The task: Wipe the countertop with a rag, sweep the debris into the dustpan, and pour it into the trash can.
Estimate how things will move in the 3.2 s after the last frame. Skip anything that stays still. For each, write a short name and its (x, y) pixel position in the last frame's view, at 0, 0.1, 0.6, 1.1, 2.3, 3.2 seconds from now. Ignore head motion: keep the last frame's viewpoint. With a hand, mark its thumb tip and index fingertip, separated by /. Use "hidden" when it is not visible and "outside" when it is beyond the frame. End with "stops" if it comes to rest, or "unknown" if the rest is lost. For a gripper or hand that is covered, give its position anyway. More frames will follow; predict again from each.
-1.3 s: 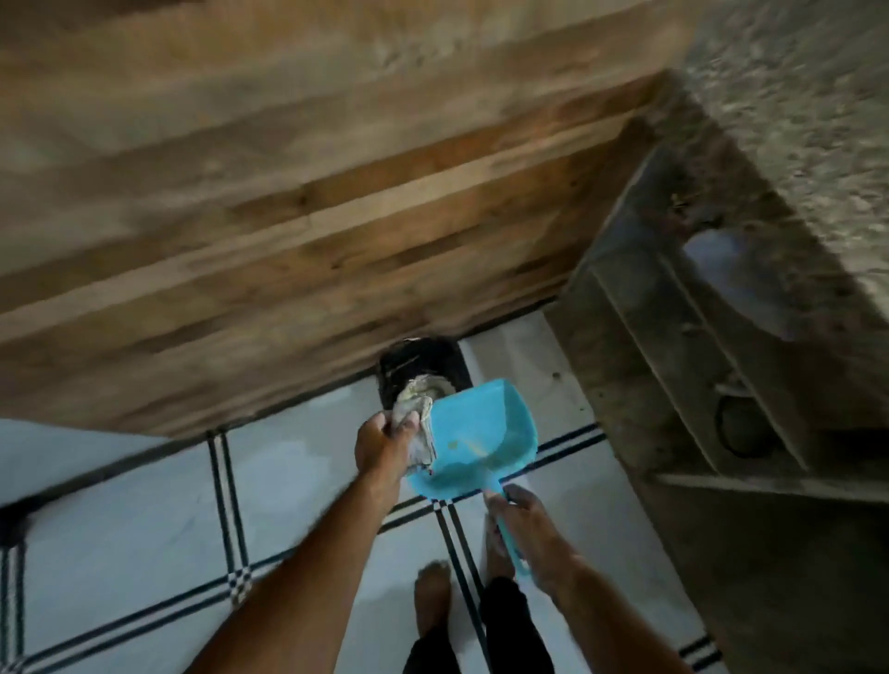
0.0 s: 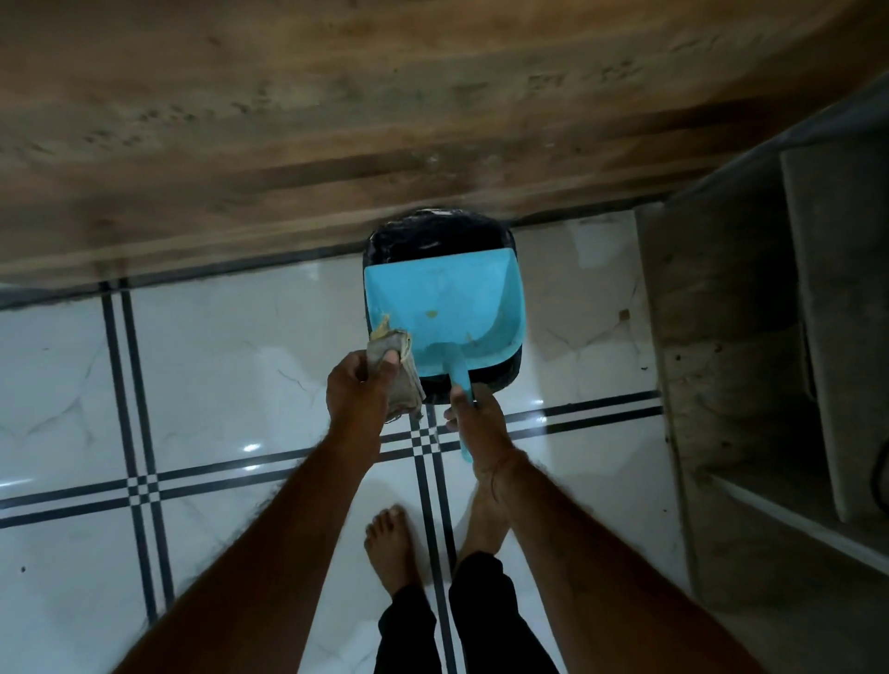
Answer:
left hand: (390, 353)/(383, 357) (393, 348)/(386, 352) (420, 355)/(407, 360) unknown
right hand: (453, 390)/(451, 397) (449, 387)/(445, 399) (465, 385)/(472, 382) unknown

